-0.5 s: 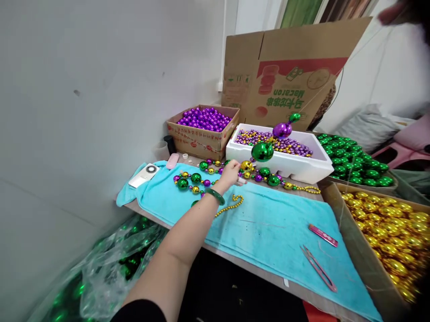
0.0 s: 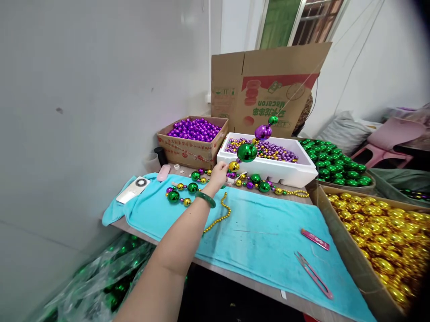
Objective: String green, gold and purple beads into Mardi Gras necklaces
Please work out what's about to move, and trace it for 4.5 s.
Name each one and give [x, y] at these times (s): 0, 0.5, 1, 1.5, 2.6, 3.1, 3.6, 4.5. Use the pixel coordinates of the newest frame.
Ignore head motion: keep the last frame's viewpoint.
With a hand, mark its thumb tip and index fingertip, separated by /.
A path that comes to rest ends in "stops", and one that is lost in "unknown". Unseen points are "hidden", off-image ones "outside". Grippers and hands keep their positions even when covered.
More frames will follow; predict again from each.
green, gold and purple bead necklace: [210, 186] [209, 187] [227, 191] [234, 197] [236, 191] [244, 192] stops
pink thread snips: [314, 276] [314, 276] [314, 276] [314, 276] [313, 267] [302, 229] [295, 225] [305, 236]
left hand: [231, 166]/[229, 169] [234, 180]/[230, 182] [269, 143]/[271, 146] [287, 169]/[286, 170] [278, 188]/[274, 187] [292, 202]/[288, 204] [291, 207]/[287, 210] [287, 199]/[284, 200]

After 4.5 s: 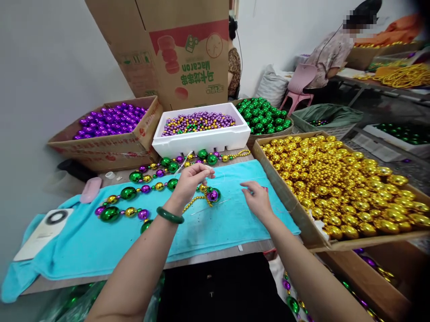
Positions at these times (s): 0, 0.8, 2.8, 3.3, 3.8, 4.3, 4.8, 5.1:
green, gold and purple bead necklace: [165, 186] [156, 187] hidden hidden hidden [162, 187] [153, 193] [154, 191]
pink thread snips: [251, 191] [261, 204] stops
left hand: [212, 172]/[212, 173] [203, 170]/[204, 172] unknown
right hand: [243, 189]/[239, 185] [204, 181]/[204, 179] unknown

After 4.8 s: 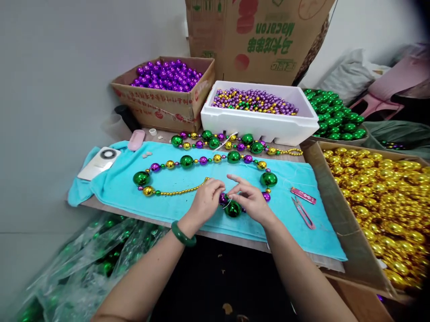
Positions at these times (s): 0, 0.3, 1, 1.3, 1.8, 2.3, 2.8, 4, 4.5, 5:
left hand: [222, 188]/[225, 192] [218, 189]/[221, 193] [212, 192]/[217, 190] [215, 192]/[221, 191] [216, 189]/[218, 191] [217, 184]/[215, 190] [214, 195]/[221, 187] [220, 186]/[218, 190] [220, 186]/[219, 191] [217, 182]/[214, 184]
right hand: [230, 196]/[228, 198] [225, 187]/[225, 187] [218, 192]/[219, 192] [219, 193]/[220, 193] [217, 192]/[219, 194] [223, 194]/[217, 193] [220, 191]/[222, 193] [224, 189]/[220, 192] [228, 186]/[225, 189] [219, 196]/[216, 198]

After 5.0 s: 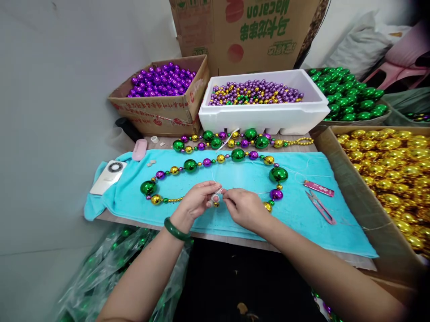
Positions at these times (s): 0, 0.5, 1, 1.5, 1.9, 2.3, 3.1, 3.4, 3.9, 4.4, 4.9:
left hand: [222, 186]/[219, 188] [223, 192]/[221, 196] [226, 188]/[226, 191] [222, 193]/[219, 196] [226, 192]/[223, 196] [225, 191]/[224, 194] [230, 197]/[225, 201] [229, 198]/[224, 200] [239, 205]/[241, 208] [239, 211]/[244, 214] [240, 207]/[245, 212]
right hand: [226, 200]/[223, 202] [223, 187]/[218, 190] [228, 192]/[230, 194] [245, 184]/[249, 187] [239, 184]/[245, 185] [242, 183]/[248, 185] [241, 188]/[250, 188] [242, 184]/[249, 185] [238, 185]/[246, 186] [239, 190]/[248, 191] [241, 182]/[249, 183]

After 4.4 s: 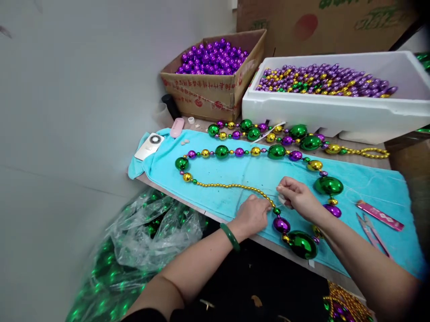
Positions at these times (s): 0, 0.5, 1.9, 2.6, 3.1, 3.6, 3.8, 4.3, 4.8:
left hand: [266, 209]/[270, 213] [268, 205]/[273, 212] [273, 207]/[273, 212] [267, 208]/[269, 214] [267, 206]/[266, 209] [266, 204]/[266, 209] [266, 200]/[265, 206] [270, 192]/[264, 198] [267, 194]/[264, 201]
right hand: [274, 188]/[283, 191] [280, 179]/[288, 183] [282, 184]/[289, 187] [269, 193]/[273, 196] [277, 204]/[276, 207] [280, 203]/[280, 207] [281, 201]/[281, 206] [277, 205]/[278, 210] [281, 202]/[279, 206]

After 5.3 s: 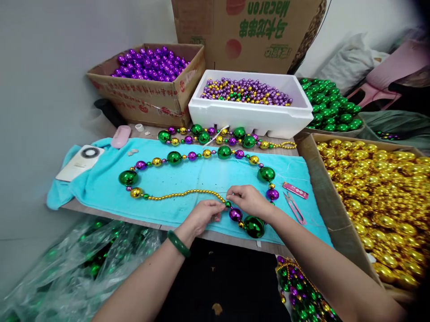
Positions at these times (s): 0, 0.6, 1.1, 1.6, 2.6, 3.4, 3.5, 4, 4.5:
left hand: [228, 207]/[225, 210] [215, 195]/[213, 201] [216, 199]/[214, 201] [224, 208]/[225, 213] [227, 205]/[223, 209] [217, 197]/[220, 199] [217, 198]/[220, 201] [214, 204]/[216, 208] [207, 205]/[207, 207]
right hand: [228, 198]/[227, 202] [229, 201]/[228, 206] [229, 198]/[226, 202] [230, 200]/[228, 204] [221, 234]/[220, 232] [222, 194]/[223, 196] [223, 193]/[225, 195] [228, 195]/[229, 197] [237, 185]/[240, 188]

